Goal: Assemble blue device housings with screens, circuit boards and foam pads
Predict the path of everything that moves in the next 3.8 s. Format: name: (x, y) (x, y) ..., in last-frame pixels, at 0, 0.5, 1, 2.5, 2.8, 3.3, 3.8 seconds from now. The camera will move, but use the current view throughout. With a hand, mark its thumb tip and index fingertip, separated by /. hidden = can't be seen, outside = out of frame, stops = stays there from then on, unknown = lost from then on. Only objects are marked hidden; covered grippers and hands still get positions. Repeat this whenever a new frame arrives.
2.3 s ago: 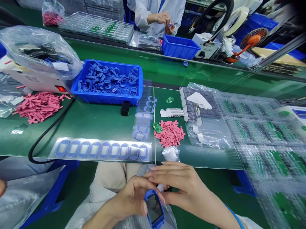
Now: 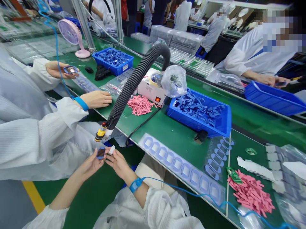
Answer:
blue device housing with screen: (101, 153) (108, 159) (116, 166) outside (264, 220) (227, 209) (238, 211)
white rectangular backlight panel: (112, 150) (123, 162) (145, 185) outside (269, 222) (227, 207) (237, 207)
right hand: (112, 149)/(107, 148) (91, 146)/(89, 156) (150, 195)/(137, 180) outside outside/(262, 224) (251, 197)/(260, 202) (275, 214)/(281, 220)

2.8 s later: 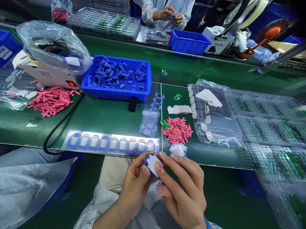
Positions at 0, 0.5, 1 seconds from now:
blue device housing with screen: (152, 165) (142, 168) (147, 165)
white rectangular backlight panel: (155, 165) (142, 166) (146, 162)
left hand: (149, 167)/(152, 154) (136, 161)/(142, 156) (140, 157)/(147, 153)
right hand: (159, 192)/(153, 168) (172, 139)/(178, 139) (174, 148)/(176, 151)

